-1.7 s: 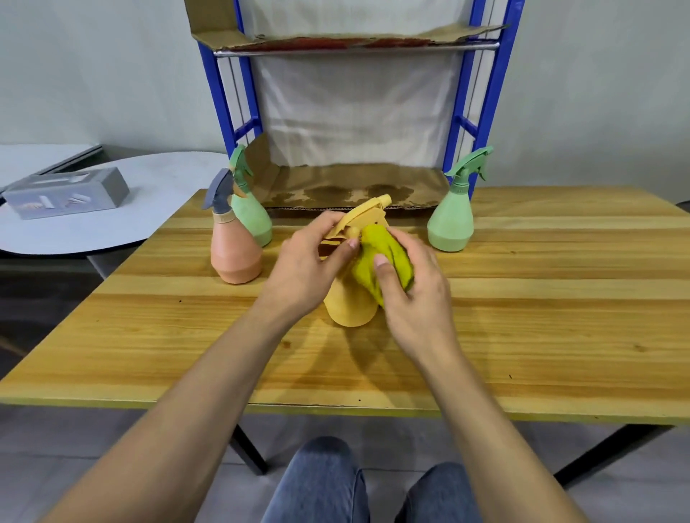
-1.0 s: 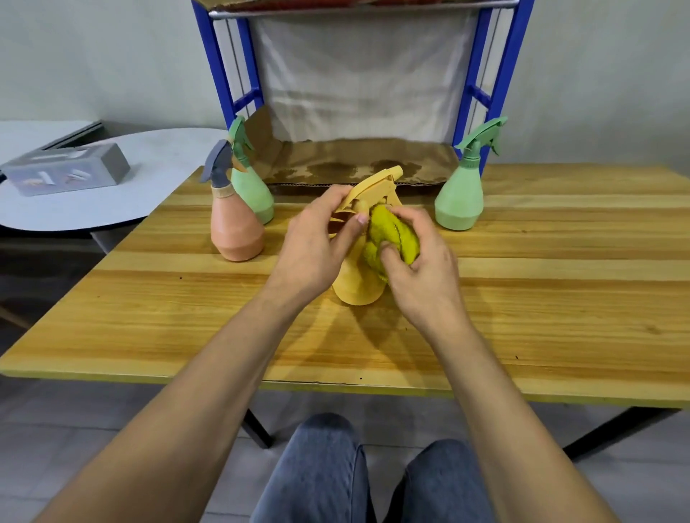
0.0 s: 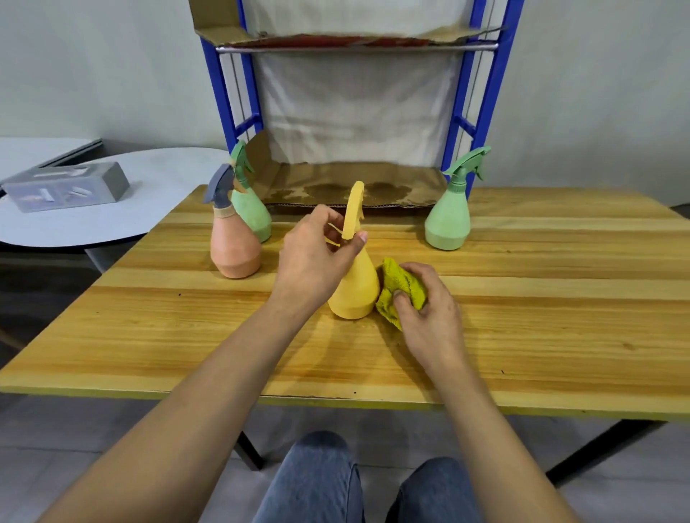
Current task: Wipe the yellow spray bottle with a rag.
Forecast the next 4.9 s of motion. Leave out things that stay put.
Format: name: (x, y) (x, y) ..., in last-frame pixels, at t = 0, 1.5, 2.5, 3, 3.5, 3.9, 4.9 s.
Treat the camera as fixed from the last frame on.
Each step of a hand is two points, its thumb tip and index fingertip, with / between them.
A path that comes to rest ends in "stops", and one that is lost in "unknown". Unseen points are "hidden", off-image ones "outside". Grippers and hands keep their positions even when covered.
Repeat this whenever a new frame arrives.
yellow spray bottle: (355, 274) (354, 273) (349, 272) (348, 277) (353, 274) (339, 264) (338, 272)
yellow-green rag: (400, 290) (387, 280) (378, 250) (375, 257) (380, 275) (386, 294) (359, 266)
left hand: (366, 233)/(348, 225) (356, 247)/(349, 225) (348, 258)/(343, 236) (352, 258)/(344, 232) (350, 259)/(341, 232) (348, 257)/(324, 243) (339, 257)/(337, 240)
right hand: (398, 292)/(401, 265) (384, 280)/(387, 253) (377, 241)/(380, 215) (372, 258)/(374, 233) (377, 279)/(381, 252) (385, 300)/(387, 271) (360, 273)/(367, 243)

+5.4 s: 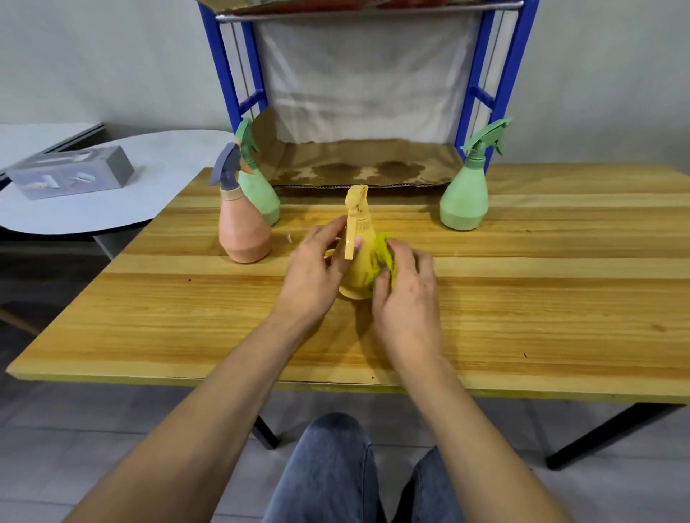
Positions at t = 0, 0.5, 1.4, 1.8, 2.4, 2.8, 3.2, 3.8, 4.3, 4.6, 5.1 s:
yellow spray bottle: (360, 251) (357, 253) (364, 249) (370, 265) (372, 240) (368, 264) (369, 258) (375, 270) (366, 249) (363, 243) (368, 248)
yellow-green rag: (378, 260) (411, 243) (422, 266) (419, 254) (427, 271) (425, 253) (431, 262) (429, 255) (422, 274) (416, 283) (417, 221)
left hand: (358, 239)/(349, 219) (361, 265)/(345, 224) (370, 250)/(336, 234) (367, 290)/(359, 244) (385, 260)/(345, 239) (368, 286)/(351, 247) (378, 274)/(353, 237) (367, 294)/(352, 250) (384, 273)/(345, 242) (380, 264)/(339, 228) (378, 264)/(356, 217)
right hand: (385, 272)/(389, 242) (388, 267)/(390, 238) (397, 291)/(402, 253) (401, 287)/(393, 250) (395, 304)/(403, 263) (403, 291)/(396, 255) (404, 299)/(406, 258) (407, 291)/(399, 253) (404, 307)/(396, 266) (427, 290)/(423, 255) (399, 221)/(416, 186)

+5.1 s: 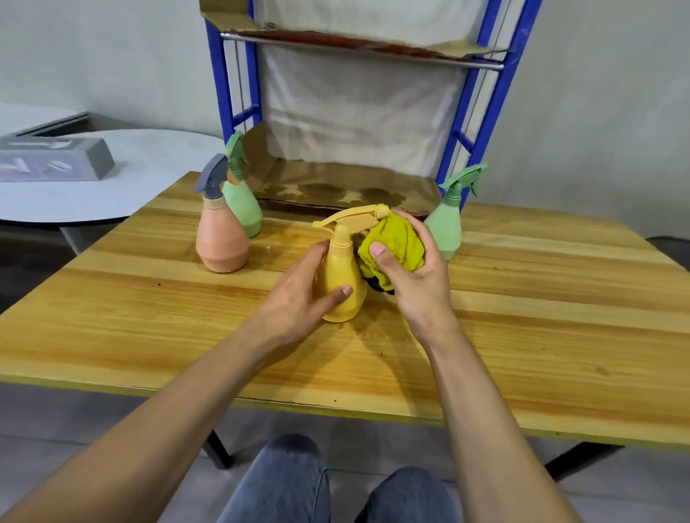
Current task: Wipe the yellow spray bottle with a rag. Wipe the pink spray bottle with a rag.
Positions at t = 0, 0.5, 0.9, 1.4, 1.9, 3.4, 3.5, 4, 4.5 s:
yellow spray bottle: (342, 272) (352, 274) (363, 269) (405, 215) (384, 206) stops
pink spray bottle: (220, 231) (220, 231) (220, 231) (220, 231) (220, 231) (328, 306) (330, 306) (328, 304) (325, 300)
yellow-green rag: (391, 249) (428, 273) (420, 297) (431, 288) (426, 287) (367, 241) (365, 243) (383, 265) (399, 303)
left hand: (351, 287)/(335, 239) (352, 285)/(329, 235) (353, 291)/(329, 238) (395, 240)/(371, 210) (370, 260)/(361, 233) (332, 284)/(334, 263) (333, 287)/(333, 263) (329, 282)/(327, 280) (322, 282)/(324, 271)
right hand: (374, 248)/(394, 217) (406, 291)/(426, 247) (391, 310)/(405, 275) (397, 298)/(425, 272) (396, 301)/(420, 273) (348, 245)/(364, 216) (353, 248)/(367, 219) (354, 265)/(374, 238) (395, 288)/(406, 278)

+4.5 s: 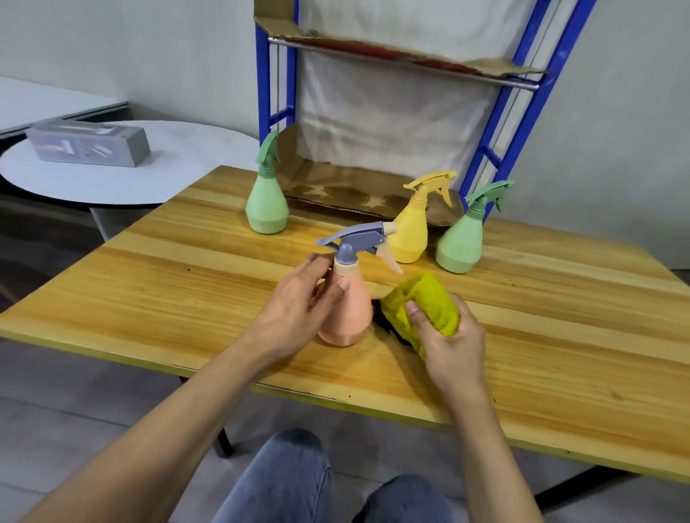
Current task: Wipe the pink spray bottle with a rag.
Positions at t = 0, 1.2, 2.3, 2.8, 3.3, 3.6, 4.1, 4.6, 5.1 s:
yellow-green rag: (419, 310) (324, 253) (405, 254) (406, 278) (401, 324) (418, 304) (385, 316) stops
left hand: (347, 282)/(348, 272) (354, 317)/(341, 287) (355, 316)/(335, 271) (353, 317)/(332, 271) (366, 308)/(339, 264) (357, 269)/(351, 240) (362, 278)/(355, 253) stops
right hand: (416, 294)/(428, 286) (309, 265)/(309, 232) (398, 240)/(403, 222) (393, 269)/(402, 250) (396, 344)/(414, 308) (411, 301)/(425, 272) (384, 319)/(383, 287) (383, 300)/(381, 271) (382, 319)/(387, 284)

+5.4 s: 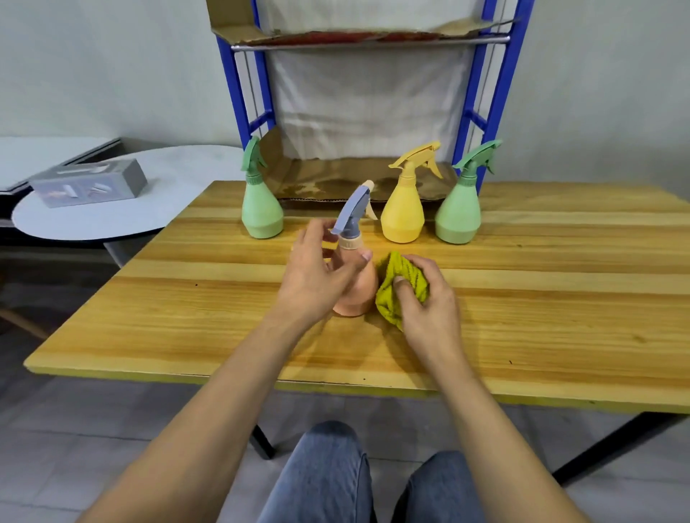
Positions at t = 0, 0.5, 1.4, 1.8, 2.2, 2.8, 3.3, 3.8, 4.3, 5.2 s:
yellow-green rag: (401, 287) (385, 295) (384, 291) (391, 294) (384, 257) (382, 268) (393, 292) (397, 293) (370, 262) (377, 282)
left hand: (359, 252)/(344, 228) (350, 256)/(346, 227) (351, 253)/(344, 225) (367, 246)/(345, 230) (353, 256)/(356, 238) (357, 256)/(353, 233) (355, 256)/(347, 235) (360, 254)/(338, 237) (341, 258)/(342, 231) (348, 258)/(339, 232)
right hand: (399, 274)/(403, 251) (386, 297)/(386, 263) (383, 289)/(385, 260) (391, 296)/(394, 266) (383, 245)/(388, 222) (385, 274)/(388, 248) (390, 287)/(392, 260) (397, 286)/(397, 261) (365, 267)/(372, 233) (379, 281)/(382, 252)

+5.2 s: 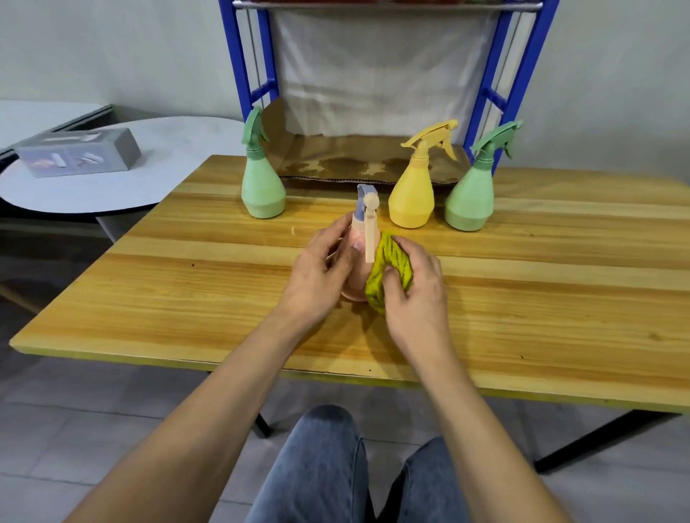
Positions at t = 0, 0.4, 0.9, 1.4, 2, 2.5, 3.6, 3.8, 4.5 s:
pink spray bottle: (360, 257) (364, 256) (378, 250) (381, 243) (378, 264) (374, 248) (366, 247) (366, 251) (358, 232)
yellow-green rag: (388, 270) (408, 249) (420, 242) (435, 278) (423, 262) (431, 275) (416, 273) (418, 270) (400, 288)
left hand: (360, 243)/(349, 215) (356, 271)/(358, 224) (376, 278)/(359, 224) (392, 265)/(360, 217) (387, 282)/(382, 236) (392, 258)/(358, 230) (387, 264)/(350, 239) (384, 267)/(341, 243) (381, 258)/(338, 217)
right hand: (391, 268)/(395, 238) (404, 261)/(414, 215) (410, 256)/(405, 233) (408, 296)/(419, 274) (415, 273)/(406, 250) (401, 289)/(410, 268) (397, 283)/(404, 259) (402, 274)/(407, 251) (394, 297)/(387, 272)

